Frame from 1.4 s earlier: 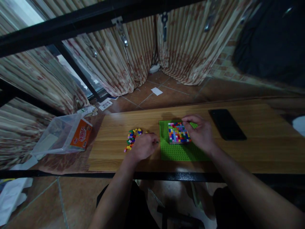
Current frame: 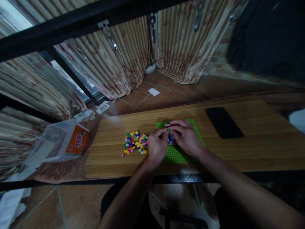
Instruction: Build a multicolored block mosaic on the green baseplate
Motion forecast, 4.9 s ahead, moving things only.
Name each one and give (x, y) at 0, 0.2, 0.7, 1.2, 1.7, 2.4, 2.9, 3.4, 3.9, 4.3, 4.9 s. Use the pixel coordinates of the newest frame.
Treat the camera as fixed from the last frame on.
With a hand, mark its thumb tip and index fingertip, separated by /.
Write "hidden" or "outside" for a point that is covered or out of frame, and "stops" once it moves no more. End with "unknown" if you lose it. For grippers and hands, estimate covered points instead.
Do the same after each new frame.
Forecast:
left hand: (167, 132)/(169, 130) (167, 131)/(169, 130) (166, 134)/(168, 131) (166, 134)/(168, 132) (167, 135)/(169, 131) (162, 134)/(166, 132) (126, 136)/(130, 133) (135, 135)/(139, 133) (138, 134)/(140, 134) (140, 131)/(141, 129) (166, 133)/(166, 133)
right hand: (172, 131)/(166, 131) (171, 130)/(166, 130) (171, 130)/(167, 130) (171, 130)/(168, 130) (171, 129)/(169, 128) (171, 129)/(169, 127) (175, 127)/(174, 126) stops

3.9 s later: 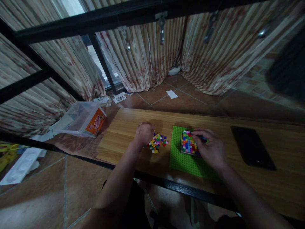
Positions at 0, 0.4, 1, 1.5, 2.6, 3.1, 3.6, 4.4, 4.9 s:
left hand: (152, 131)/(154, 132) (156, 128)/(157, 128) (183, 138)/(183, 139) (187, 141)/(185, 138) (185, 140)/(185, 125) (182, 140)/(183, 126) (182, 140)/(185, 128) (155, 134)/(158, 130) (159, 140)/(163, 139)
right hand: (195, 136)/(191, 135) (195, 135)/(192, 134) (196, 134)/(192, 134) (195, 135)/(191, 135) (187, 135)/(186, 134) (188, 135)/(186, 134) (186, 135)/(186, 134) (190, 134)/(189, 133) (193, 133)/(192, 133)

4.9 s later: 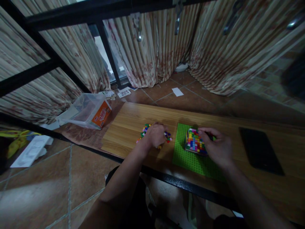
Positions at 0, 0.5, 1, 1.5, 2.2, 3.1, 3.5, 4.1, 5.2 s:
left hand: (163, 136)/(167, 135) (161, 135)/(163, 134) (163, 131)/(166, 131) (192, 137)/(193, 136) (195, 139)/(193, 142) (187, 135)/(187, 138) (188, 136)/(187, 140) stops
right hand: (199, 131)/(197, 131) (199, 131)/(197, 132) (200, 131)/(197, 131) (195, 137)/(193, 134) (196, 139)/(193, 134) (198, 137)/(194, 137) (194, 137)/(192, 136) (196, 138)/(193, 137) (194, 137)/(194, 132)

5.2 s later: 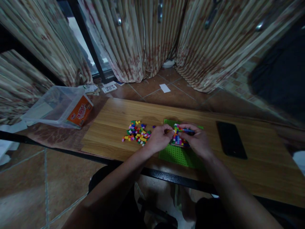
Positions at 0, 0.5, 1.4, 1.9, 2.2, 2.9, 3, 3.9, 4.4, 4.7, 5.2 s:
small white brick: hidden (176, 130) (188, 132) (180, 131) (180, 132) hidden hidden hidden hidden hidden hidden
small lime-green brick: hidden (171, 129) (168, 129) (169, 132) (170, 133) (170, 134) (170, 134) (169, 132) (176, 131) (178, 131) (180, 133)
left hand: (174, 133)/(174, 136) (174, 133)/(178, 132) (171, 131)/(172, 128) (171, 134)/(174, 132) (172, 135)/(175, 133) (171, 136)/(175, 135) (171, 136)/(175, 135) (169, 135)/(173, 133) (175, 134)/(179, 127) (178, 131)/(178, 133) (181, 131)/(178, 136)
right hand: (178, 132)/(178, 127) (180, 132)/(177, 127) (189, 132)/(184, 131) (180, 133)/(179, 132) (180, 132)/(180, 131) (180, 132)/(181, 131) (180, 133)/(181, 130) (181, 131)/(182, 128) (178, 133)/(174, 130) (179, 132)/(177, 129) (180, 134)/(179, 132)

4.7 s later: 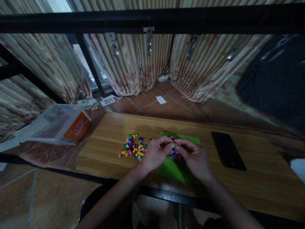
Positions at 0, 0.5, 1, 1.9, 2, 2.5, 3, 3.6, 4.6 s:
small lime-green brick: (175, 144) (176, 147) (189, 142) (179, 145) (179, 145) (179, 147) hidden hidden hidden
small yellow brick: hidden hidden hidden hidden hidden hidden hidden (175, 146) (182, 147)
left hand: (175, 145)/(175, 147) (177, 145)/(175, 150) (166, 142)/(166, 146) (169, 146)/(170, 149) (169, 147)/(170, 150) (171, 148)/(171, 152) (173, 144)/(171, 146) (177, 145)/(177, 146) (166, 147)/(171, 147)
right hand: (175, 146)/(173, 143) (177, 148)/(175, 146) (190, 144)/(186, 141) (179, 147)/(180, 145) (179, 147)/(180, 145) (178, 147)/(182, 144) (184, 143)/(184, 141) (177, 147)/(172, 143) (185, 147)/(181, 147)

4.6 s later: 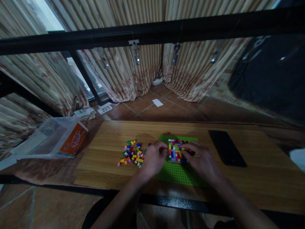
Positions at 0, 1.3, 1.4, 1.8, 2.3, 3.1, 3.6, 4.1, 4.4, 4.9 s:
small pink brick: hidden hidden hidden hidden hidden (171, 148) (191, 143) (182, 147) (180, 148) hidden
left hand: (165, 150)/(169, 150) (167, 153)/(171, 152) (166, 153)/(170, 153) (166, 152)/(171, 152) (167, 149)/(170, 147) (173, 153)/(173, 145) (152, 143)/(155, 139) (162, 151)/(166, 145) (167, 154)/(171, 147) (168, 154)/(171, 147)
right hand: (183, 149)/(180, 149) (182, 147)/(182, 149) (182, 146)/(183, 148) (182, 146)/(184, 145) (186, 142)/(184, 145) (176, 154)/(170, 149) (192, 146)/(189, 144) (183, 148)/(182, 147) (180, 149)/(181, 147) (184, 145)/(182, 142)

